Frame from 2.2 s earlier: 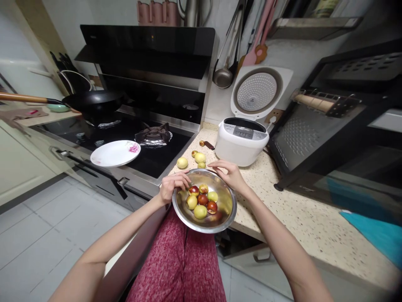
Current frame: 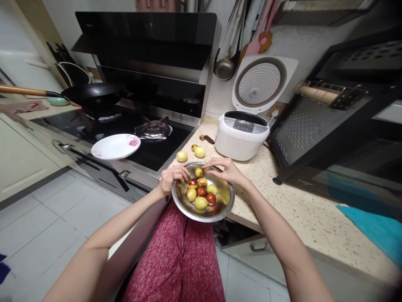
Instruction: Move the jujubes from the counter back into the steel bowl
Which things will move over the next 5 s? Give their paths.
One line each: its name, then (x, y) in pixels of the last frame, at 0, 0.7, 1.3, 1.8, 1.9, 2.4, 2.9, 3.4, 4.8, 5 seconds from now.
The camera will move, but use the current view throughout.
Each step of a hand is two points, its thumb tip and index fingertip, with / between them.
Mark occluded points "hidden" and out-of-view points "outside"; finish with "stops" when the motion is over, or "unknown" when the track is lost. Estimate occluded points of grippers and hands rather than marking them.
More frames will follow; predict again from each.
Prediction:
brown-patched yellow jujube: (202, 182) (206, 181) (213, 184) stops
small brown-mottled jujube: (202, 138) (202, 138) (202, 138) (201, 137) (201, 137) (206, 146) (209, 174) (210, 178) stops
small yellow-brown jujube: (194, 148) (194, 148) (194, 148) (194, 148) (194, 148) (194, 148) (194, 148) (194, 148) (195, 144) (205, 157)
small green jujube: (212, 190) (216, 188) (220, 191) stops
left hand: (171, 173)/(183, 188) (181, 169)/(194, 171) (192, 157)/(196, 146) (192, 159)/(195, 146) (192, 159)/(195, 147) (192, 160)/(195, 149) (191, 161)/(193, 153) (192, 162)/(193, 154) (187, 159)/(189, 149) (187, 159)/(189, 150)
right hand: (206, 173)/(202, 169) (206, 178)/(197, 175) (215, 149)/(208, 144) (201, 141)/(198, 140) (201, 141)/(199, 143) (208, 151)/(202, 146) (212, 177)/(202, 172) (212, 177)/(204, 179) (195, 148)/(191, 142) (207, 163)/(200, 156)

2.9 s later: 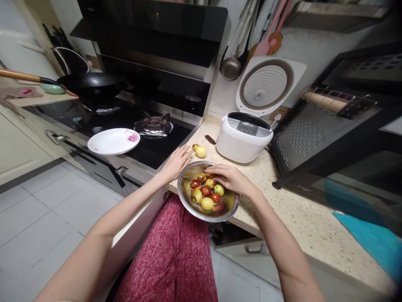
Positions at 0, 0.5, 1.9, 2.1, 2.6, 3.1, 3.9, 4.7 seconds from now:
large pale yellow jujube: hidden hidden hidden hidden (184, 155) (185, 155) (187, 151) (205, 182)
small yellow-brown jujube: (195, 147) (195, 147) (198, 143) (207, 158) (210, 178) (209, 181) (210, 185) (214, 184)
left hand: (192, 160)/(194, 152) (192, 161)/(194, 153) (188, 158)/(190, 148) (188, 158)/(190, 149) (185, 158)/(188, 150) (185, 158)/(189, 151) (187, 154)/(189, 145) (205, 192)/(210, 178)
right hand: (212, 178)/(203, 173) (213, 178)/(205, 180) (197, 148)/(193, 141) (208, 164)/(203, 156) (211, 182)/(205, 175) (211, 185)/(206, 182) (210, 182)/(205, 183) (213, 170)/(207, 170)

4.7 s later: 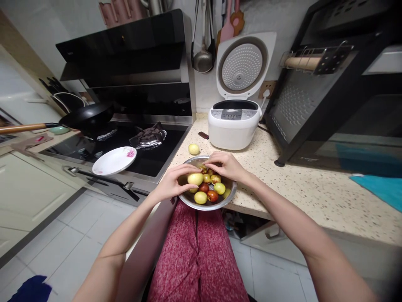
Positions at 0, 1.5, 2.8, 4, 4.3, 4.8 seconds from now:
large pale yellow jujube: (194, 149) (194, 150) (213, 173) (210, 181) stops
left hand: (199, 188)/(202, 173) (180, 176)/(195, 174) (178, 177)/(194, 174) (178, 176)/(192, 171) (178, 176)/(193, 171) (177, 187)/(193, 172)
right hand: (206, 165)/(201, 166) (194, 148)/(188, 145) (212, 185)/(203, 168) (213, 194)/(202, 176) (214, 186)/(206, 171) (217, 160)/(214, 163)

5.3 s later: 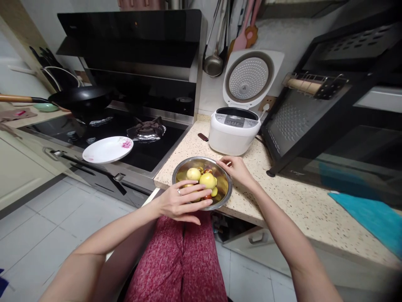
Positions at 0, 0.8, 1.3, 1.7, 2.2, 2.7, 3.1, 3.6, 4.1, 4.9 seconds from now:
steel bowl: (202, 183) (205, 172) (207, 162) (199, 153) (203, 150) (207, 146) (208, 148) (226, 174) (212, 190) (205, 193)
large pale yellow jujube: (193, 174) (195, 166) (190, 158) (183, 157) hidden hidden hidden hidden (182, 155) (182, 155)
large pale yellow jujube: (207, 180) (207, 168) (204, 158) (197, 154) (190, 155) (189, 153) (182, 147) stops
yellow-green jujube: (196, 191) (198, 183) (199, 174) (192, 167) hidden hidden hidden hidden hidden (179, 163)
small green jujube: (214, 191) (215, 178) (214, 167) (205, 159) hidden hidden hidden hidden hidden hidden
red jujube: (207, 192) (208, 184) (208, 174) (199, 165) hidden hidden hidden hidden hidden hidden
yellow jujube: (190, 181) (193, 176) (195, 167) (189, 164) hidden hidden hidden hidden hidden hidden
brown-spotted green jujube: hidden hidden hidden hidden hidden hidden hidden (178, 168) (178, 168) (207, 158)
left hand: (201, 225)/(212, 203) (199, 198)/(193, 159) (202, 188)/(194, 148) (200, 178)/(190, 144) (199, 170)/(186, 144) (198, 170)/(184, 143) (199, 172)/(188, 144) (199, 172)/(191, 148) (190, 162)/(199, 153) (190, 174)/(201, 177)
right hand: (216, 161)/(217, 167) (221, 158)/(231, 166) (223, 149)/(233, 157) (212, 138)/(218, 142) (214, 134)/(220, 138) (213, 130)/(220, 132) (216, 130)/(221, 134) (245, 160)/(260, 170) (229, 177)/(239, 185) (212, 163)/(206, 159)

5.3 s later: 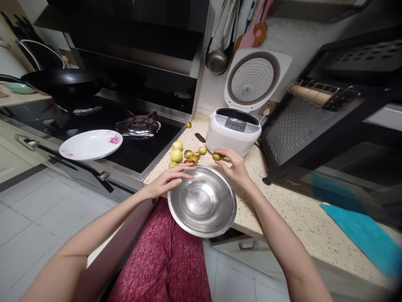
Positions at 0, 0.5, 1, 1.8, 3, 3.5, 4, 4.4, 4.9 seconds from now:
steel bowl: (202, 201) (202, 199) (202, 198) (204, 197) (200, 198) (200, 198) (203, 203) (207, 216) (206, 220)
yellow-green jujube: (173, 165) hidden hidden (173, 169) (188, 200) (190, 207) (191, 211) (198, 227) (196, 230)
brown-spotted green jujube: (217, 156) (204, 189) (199, 190) (199, 190) (199, 190) (199, 190) (198, 190) (199, 205) (199, 202)
left hand: (182, 182)/(195, 181) (179, 176)/(194, 176) (177, 172)/(190, 174) (176, 172)/(178, 165) (184, 205)/(195, 200) (191, 197)/(198, 193) (179, 236)/(186, 215) (185, 265)/(193, 254) (183, 265)/(196, 257)
right hand: (215, 161)/(211, 154) (204, 192)/(196, 190) (205, 181)/(200, 175) (206, 175)/(199, 168) (205, 175)/(198, 169) (205, 176)/(198, 170) (206, 173)/(200, 170) (209, 166)/(202, 165) (199, 176)/(192, 170)

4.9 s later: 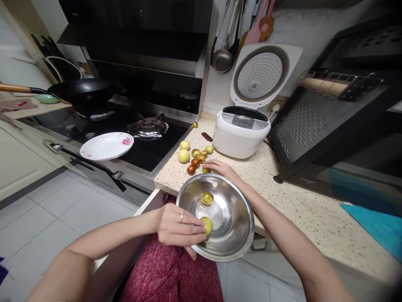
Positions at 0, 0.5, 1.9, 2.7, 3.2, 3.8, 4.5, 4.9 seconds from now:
steel bowl: (215, 216) (217, 202) (221, 191) stops
yellow-green jujube: (205, 226) (209, 211) (209, 199) stops
small green jujube: (206, 169) (222, 158) (214, 183) stops
red jujube: (195, 163) (195, 163) (195, 163) (191, 165) (200, 184) (203, 186) stops
brown-spotted green jujube: (207, 198) (203, 198) (224, 185) stops
left hand: (193, 258)/(206, 251) (197, 236)/(208, 231) (189, 176)/(197, 167) (188, 174)/(193, 169) (196, 191)/(208, 195) (202, 205)/(214, 193) (190, 173)/(199, 163) (189, 174)/(196, 169)
right hand: (207, 174)/(200, 168) (222, 164)/(219, 156) (215, 188)/(207, 183) (214, 173)/(213, 173) stops

